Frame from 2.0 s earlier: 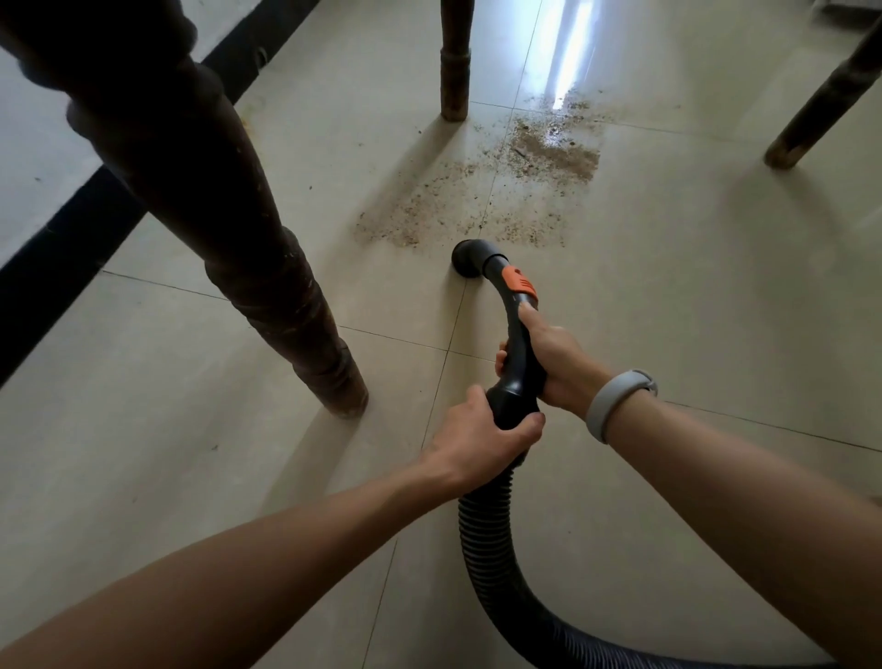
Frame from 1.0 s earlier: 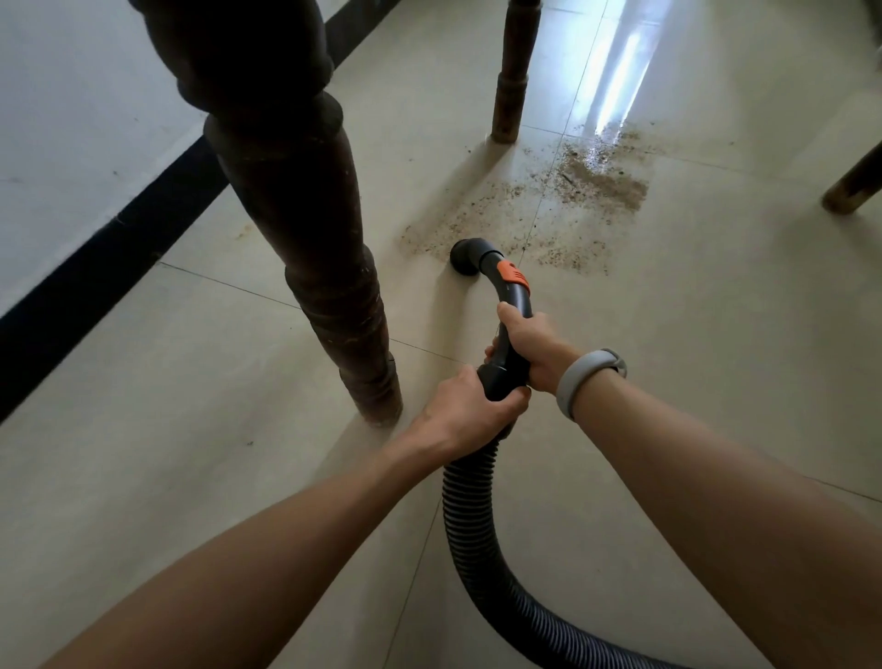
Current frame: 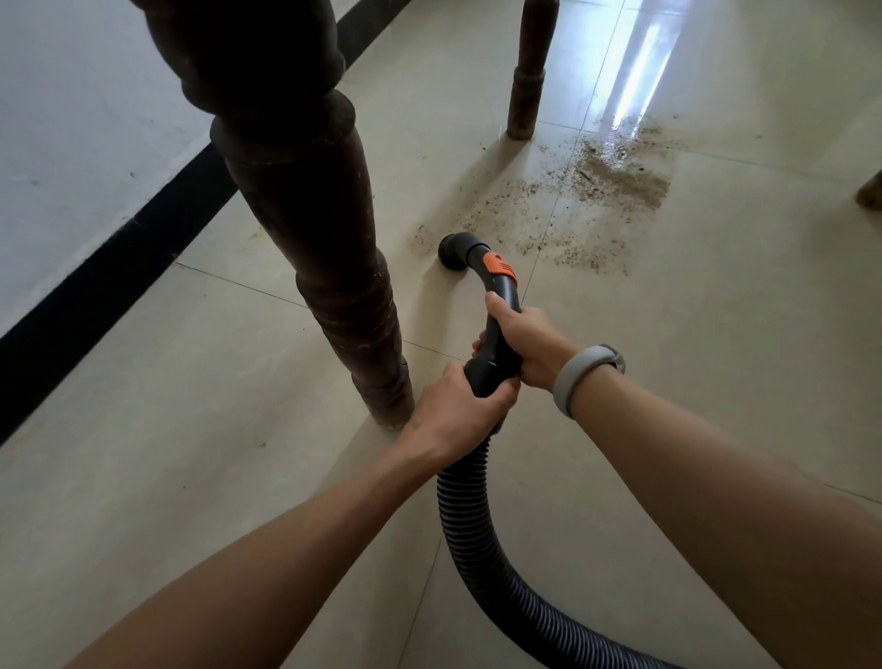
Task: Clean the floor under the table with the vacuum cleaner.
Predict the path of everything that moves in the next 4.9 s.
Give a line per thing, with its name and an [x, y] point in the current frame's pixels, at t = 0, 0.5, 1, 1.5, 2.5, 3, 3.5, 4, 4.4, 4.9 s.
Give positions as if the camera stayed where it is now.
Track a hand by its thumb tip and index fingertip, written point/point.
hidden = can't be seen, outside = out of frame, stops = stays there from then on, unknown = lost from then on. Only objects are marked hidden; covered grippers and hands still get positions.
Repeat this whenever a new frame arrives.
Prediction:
black vacuum hose with orange-trimmed handle and round nozzle: [498, 345] [469, 341] [501, 358] [591, 396] [707, 373] [698, 402] [677, 394] [669, 385] [659, 381] [637, 371]
left hand: [515, 376]/[481, 377] [489, 365]/[462, 382] [520, 389]/[495, 404] [609, 432]/[587, 441] [724, 407]/[681, 417] [718, 445]/[665, 443] [697, 439]/[647, 438] [693, 428]/[637, 428] [678, 419]/[630, 421] [654, 410]/[608, 413]
right hand: [482, 299]/[483, 322] [448, 298]/[456, 314] [479, 317]/[484, 327] [576, 347]/[574, 356] [705, 323]/[696, 344] [691, 350]/[683, 366] [672, 344]/[663, 360] [666, 335]/[656, 354] [655, 331]/[644, 349] [631, 323]/[623, 344]

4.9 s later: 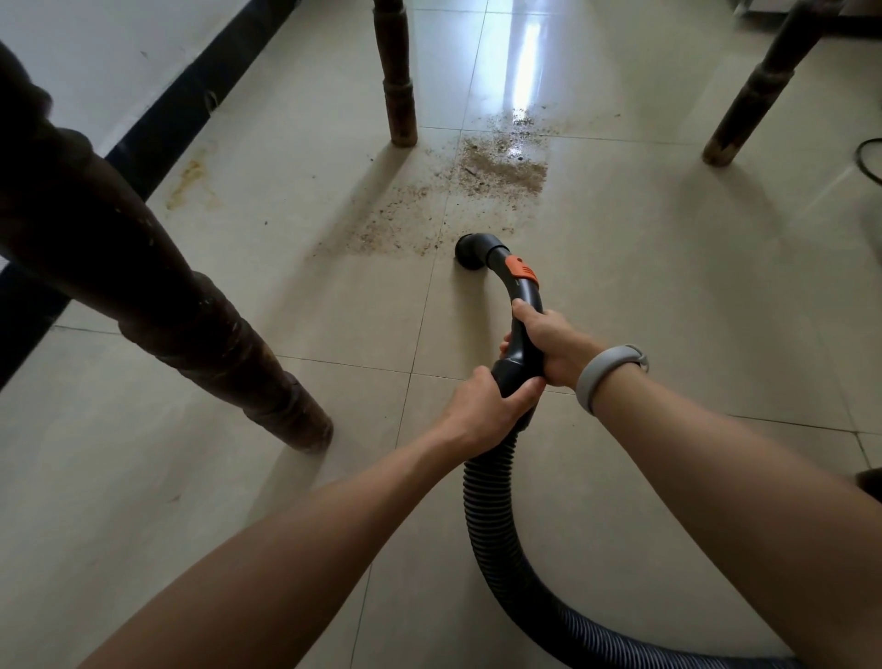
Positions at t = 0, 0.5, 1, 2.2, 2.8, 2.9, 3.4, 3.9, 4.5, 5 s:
black vacuum hose with orange-trimmed handle and round nozzle: [522, 346] [506, 344] [485, 339] [414, 339] [387, 323] [383, 323] [368, 333] [368, 316] [351, 317] [328, 316]
left hand: [537, 379]/[506, 390] [520, 376]/[491, 386] [498, 370]/[471, 382] [418, 366]/[400, 383] [393, 342]/[380, 368] [384, 341]/[374, 367] [380, 355]/[379, 383] [374, 328]/[385, 353] [379, 320]/[354, 317] [346, 314]/[336, 322]
right hand: [509, 303]/[511, 323] [490, 302]/[493, 321] [469, 299]/[473, 316] [399, 311]/[407, 321] [373, 295]/[380, 304] [366, 293]/[374, 303] [369, 300]/[362, 310] [375, 455]/[385, 437] [394, 469]/[400, 451] [392, 449]/[398, 434]

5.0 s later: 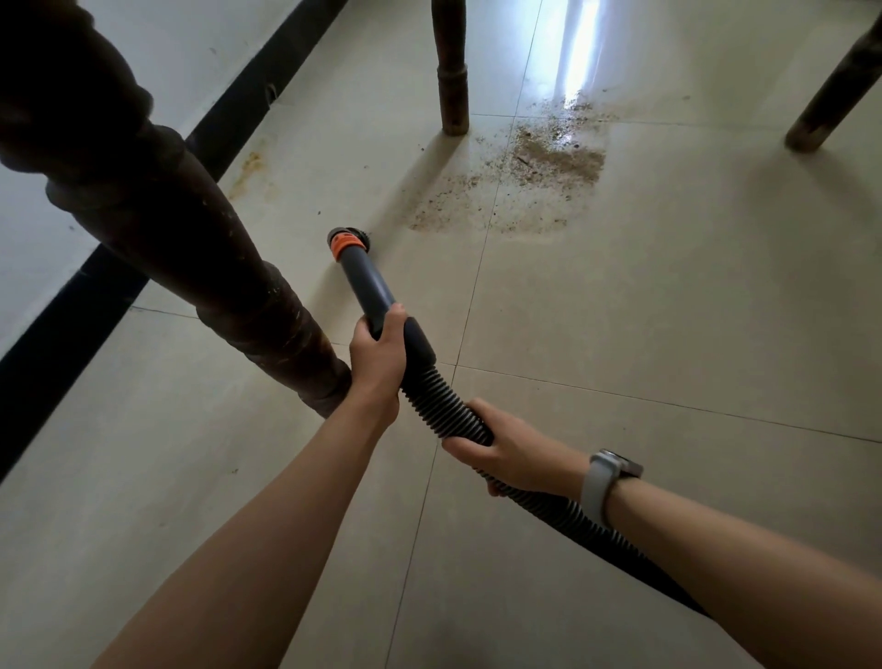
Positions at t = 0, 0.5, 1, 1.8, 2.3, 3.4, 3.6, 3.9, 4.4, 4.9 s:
black vacuum hose with orange-trimmed handle and round nozzle: [380, 306] [413, 266] [386, 254] [422, 258] [450, 259] [511, 266] [519, 267] [523, 266] [519, 283] [540, 260]
left hand: [397, 305]/[386, 312] [433, 261]/[421, 275] [401, 253]/[393, 265] [432, 266]/[425, 277] [459, 267]/[451, 280] [520, 275]/[508, 288] [529, 276]/[517, 288] [534, 276]/[519, 285] [529, 295]/[521, 303] [551, 269]/[537, 282]
right hand: [439, 440]/[444, 426] [431, 398]/[442, 396] [420, 373]/[436, 373] [437, 390]/[453, 391] [463, 395]/[476, 398] [517, 404]/[528, 412] [524, 407]/[532, 413] [526, 407]/[536, 412] [511, 434]/[522, 435] [532, 400]/[539, 405]

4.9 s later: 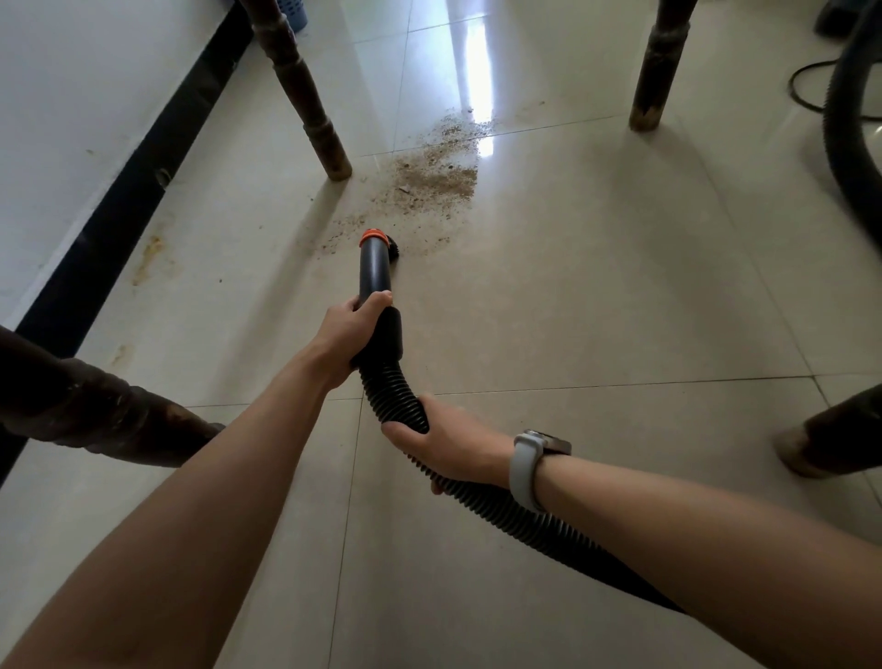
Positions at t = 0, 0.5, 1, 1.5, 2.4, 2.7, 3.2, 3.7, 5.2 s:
black vacuum hose with orange-trimmed handle and round nozzle: [375, 291] [394, 315] [412, 312] [433, 295] [484, 275] [475, 280] [374, 319] [372, 323] [219, 316]
left hand: [393, 295]/[393, 308] [410, 323]/[409, 328] [428, 322]/[425, 327] [449, 306]/[446, 312] [499, 286]/[493, 291] [489, 289]/[482, 291] [391, 327]/[389, 330] [392, 330]/[390, 332] [245, 311]/[228, 331]
right hand: [382, 423]/[402, 424] [390, 460]/[409, 459] [402, 457]/[421, 457] [430, 433]/[450, 439] [460, 400]/[476, 414] [453, 412]/[472, 427] [375, 463]/[394, 463] [365, 467]/[389, 464] [324, 417]/[356, 403]

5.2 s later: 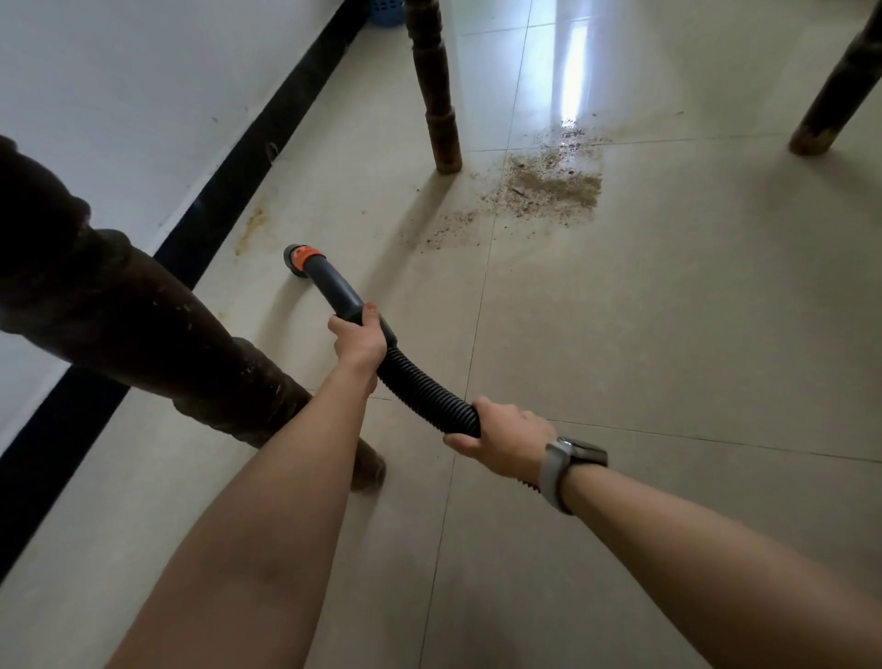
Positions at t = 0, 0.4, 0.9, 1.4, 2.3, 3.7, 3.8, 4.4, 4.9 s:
black vacuum hose with orange-trimmed handle and round nozzle: [346, 303] [380, 293] [401, 299] [427, 316] [465, 312] [508, 320] [511, 326] [533, 311] [555, 321]
left hand: [368, 301]/[342, 318] [396, 296]/[379, 302] [416, 308]/[401, 310] [442, 325]/[427, 322] [479, 322]/[457, 313] [521, 333]/[499, 322] [521, 338]/[501, 325] [543, 324]/[518, 310] [565, 336]/[528, 313]
right hand: [443, 430]/[471, 418] [450, 438]/[480, 428] [461, 465]/[491, 451] [486, 498]/[515, 483] [513, 499]/[541, 488] [542, 521]/[571, 507] [543, 530]/[572, 515] [548, 519]/[576, 509] [560, 535]/[588, 527]

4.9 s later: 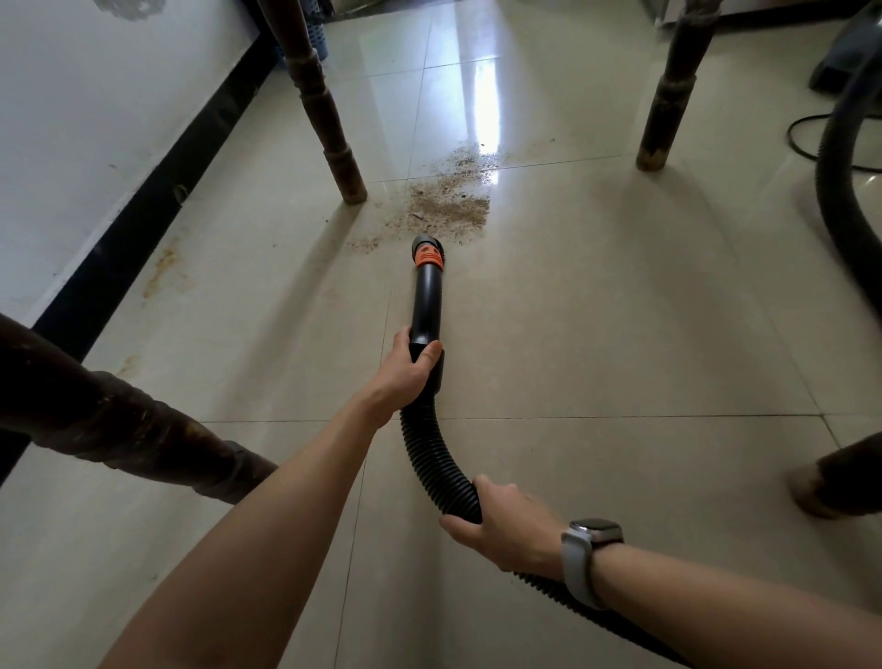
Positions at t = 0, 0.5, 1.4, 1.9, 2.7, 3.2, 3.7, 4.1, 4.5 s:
black vacuum hose with orange-trimmed handle and round nozzle: [426, 328] [449, 319] [450, 330] [390, 414] [415, 380] [393, 462] [423, 544] outside hidden
left hand: [437, 341]/[412, 324] [460, 332]/[438, 318] [459, 345]/[433, 326] [403, 437]/[380, 403] [425, 402]/[411, 373] [414, 510]/[399, 491] [349, 471]/[350, 481] [443, 526]/[444, 543] unknown
right hand: [439, 514]/[470, 506] [458, 501]/[488, 494] [454, 521]/[483, 508] [447, 486]/[463, 504] [446, 349]/[444, 357] [371, 413]/[376, 410] [393, 476]/[424, 461] [584, 596]/[625, 556] unknown

